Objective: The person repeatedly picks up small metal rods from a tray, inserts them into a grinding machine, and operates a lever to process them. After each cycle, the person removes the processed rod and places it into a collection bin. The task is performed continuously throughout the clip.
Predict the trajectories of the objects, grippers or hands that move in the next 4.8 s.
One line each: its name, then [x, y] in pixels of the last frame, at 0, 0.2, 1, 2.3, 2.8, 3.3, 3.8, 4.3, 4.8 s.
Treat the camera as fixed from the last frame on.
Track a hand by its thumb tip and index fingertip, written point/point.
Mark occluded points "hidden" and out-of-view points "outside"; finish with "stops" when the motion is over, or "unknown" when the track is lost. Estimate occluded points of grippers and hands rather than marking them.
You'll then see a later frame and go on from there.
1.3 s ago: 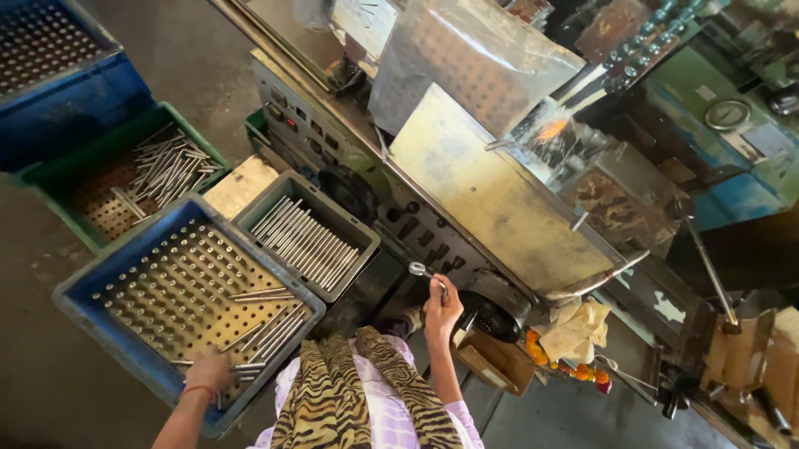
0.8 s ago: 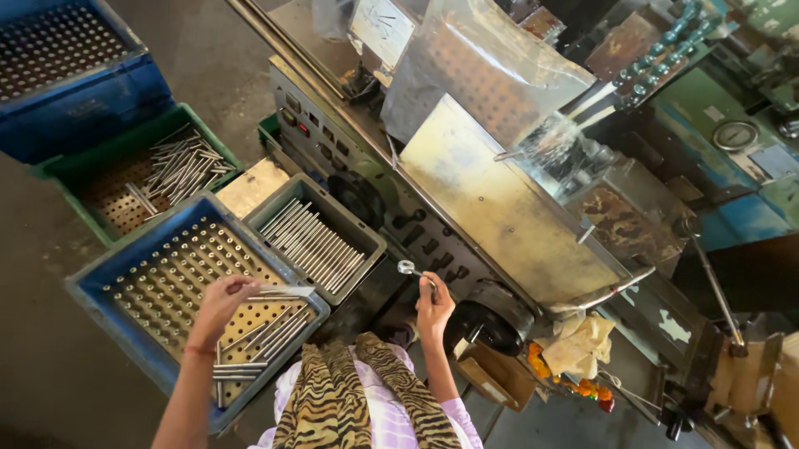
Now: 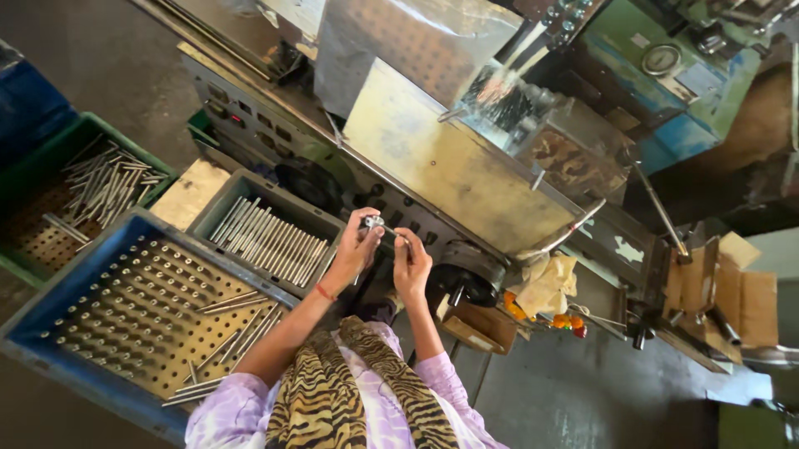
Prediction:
steel rod: [363, 257] [365, 258] [370, 263] [383, 273] [379, 272] [318, 276] [364, 233] [474, 170] [497, 116]
metal ring clamp with screw: [378, 226] [384, 252] [391, 235] [412, 241] [401, 246] [331, 237] [377, 199] [496, 142] hidden
left hand: [379, 229]/[375, 212] [385, 259]/[383, 238] [407, 236]/[398, 230] [425, 240]/[415, 240] [410, 242]/[404, 243] [329, 231]/[324, 235] [383, 197]/[379, 199] [511, 146]/[506, 148] [515, 69]/[499, 69]
right hand: [400, 238]/[399, 230] [404, 243]/[399, 254] [415, 248]/[417, 245] [435, 270]/[456, 280] [419, 271]/[431, 285] [397, 363]/[414, 346] [371, 301]/[367, 295] [515, 245]/[512, 238] [669, 227]/[664, 247]

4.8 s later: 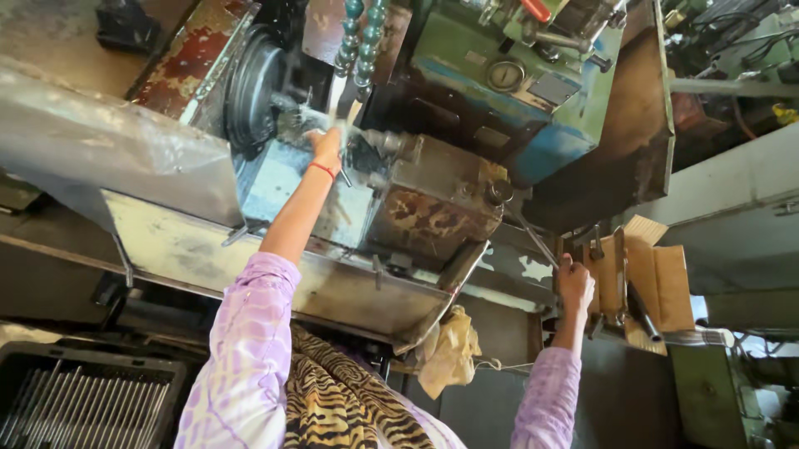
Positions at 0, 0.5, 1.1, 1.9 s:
left hand: [343, 112]/[326, 113] [339, 117]/[329, 114] [342, 119]/[330, 109] [354, 109]/[338, 100]
right hand: [562, 247]/[564, 265] [572, 254]/[567, 273] [573, 255]/[568, 275] [578, 255]/[573, 271]

